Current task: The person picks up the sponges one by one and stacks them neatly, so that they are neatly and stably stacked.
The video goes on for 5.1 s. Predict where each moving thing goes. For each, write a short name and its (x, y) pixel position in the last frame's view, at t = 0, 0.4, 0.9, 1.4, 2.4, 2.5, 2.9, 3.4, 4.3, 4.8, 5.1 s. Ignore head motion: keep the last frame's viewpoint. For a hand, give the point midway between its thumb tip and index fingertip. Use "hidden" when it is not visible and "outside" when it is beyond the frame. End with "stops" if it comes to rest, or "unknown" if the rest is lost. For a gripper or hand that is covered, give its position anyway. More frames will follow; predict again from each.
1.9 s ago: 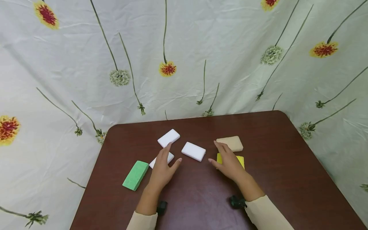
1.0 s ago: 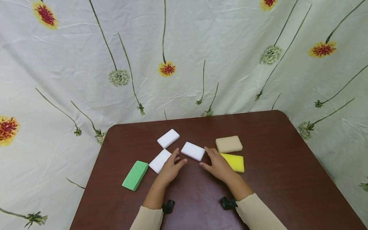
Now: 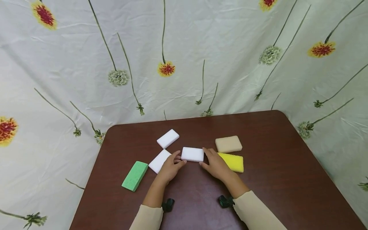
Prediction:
white sponge: (193, 154) (193, 158) (193, 160) stops
right hand: (194, 155) (194, 157) (194, 159) (194, 160) (202, 152) (204, 152) (210, 153) (216, 155) (223, 157) (226, 159) (227, 159)

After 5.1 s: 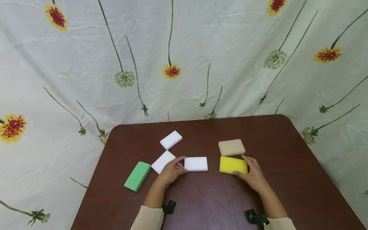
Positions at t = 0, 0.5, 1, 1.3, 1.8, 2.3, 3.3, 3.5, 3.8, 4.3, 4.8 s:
white sponge: (196, 164) (196, 164) (196, 164) (196, 164) (196, 164) (196, 164) (194, 165) (192, 165) (189, 166) (187, 167) hidden
yellow sponge: (233, 165) (233, 166) (233, 166) (231, 165) (226, 164) (220, 163) (209, 161) (207, 161) (205, 161) (201, 161) (197, 162)
right hand: (230, 162) (231, 165) (232, 167) (231, 166) (226, 165) (221, 164) (210, 161) (208, 161) (205, 161) (200, 161) (197, 162)

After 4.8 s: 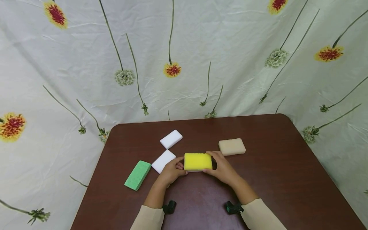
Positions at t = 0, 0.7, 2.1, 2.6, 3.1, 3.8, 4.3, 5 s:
right hand: (197, 161) (197, 162) (198, 159) (204, 153) (214, 148) (229, 144) (231, 144) (228, 148)

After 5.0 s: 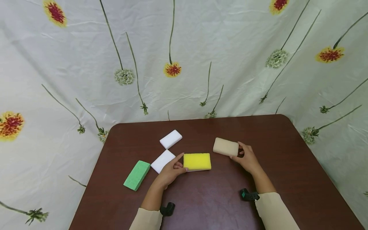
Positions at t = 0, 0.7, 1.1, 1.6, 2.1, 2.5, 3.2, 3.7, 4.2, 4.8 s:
yellow sponge: (197, 161) (197, 161) (197, 161) (197, 161) (197, 161) (197, 162) (197, 162) (194, 166) (196, 168) (197, 169)
beige sponge: (226, 148) (226, 148) (225, 148) (227, 147) (224, 147) (220, 148) (212, 151) (204, 156) (199, 159) (198, 159)
right hand: (227, 148) (226, 149) (226, 150) (228, 149) (226, 150) (222, 150) (213, 153) (205, 157) (201, 159) (199, 158)

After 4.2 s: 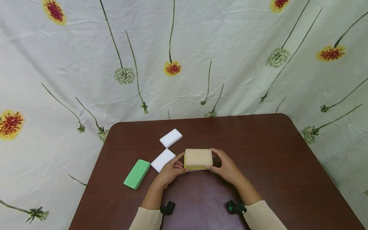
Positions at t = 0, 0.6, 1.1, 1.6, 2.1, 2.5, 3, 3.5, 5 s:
left hand: (180, 161) (180, 161) (180, 161) (180, 162) (173, 162) (165, 160) (158, 161) (151, 165) (151, 166)

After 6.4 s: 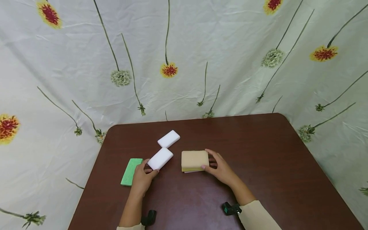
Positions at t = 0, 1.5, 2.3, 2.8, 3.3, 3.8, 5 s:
beige sponge: (195, 159) (196, 160) (197, 165) stops
white sponge: (160, 159) (180, 154) (192, 157) (194, 157) stops
left hand: (146, 164) (164, 157) (175, 156) (177, 157) (178, 157) (177, 157) (162, 154)

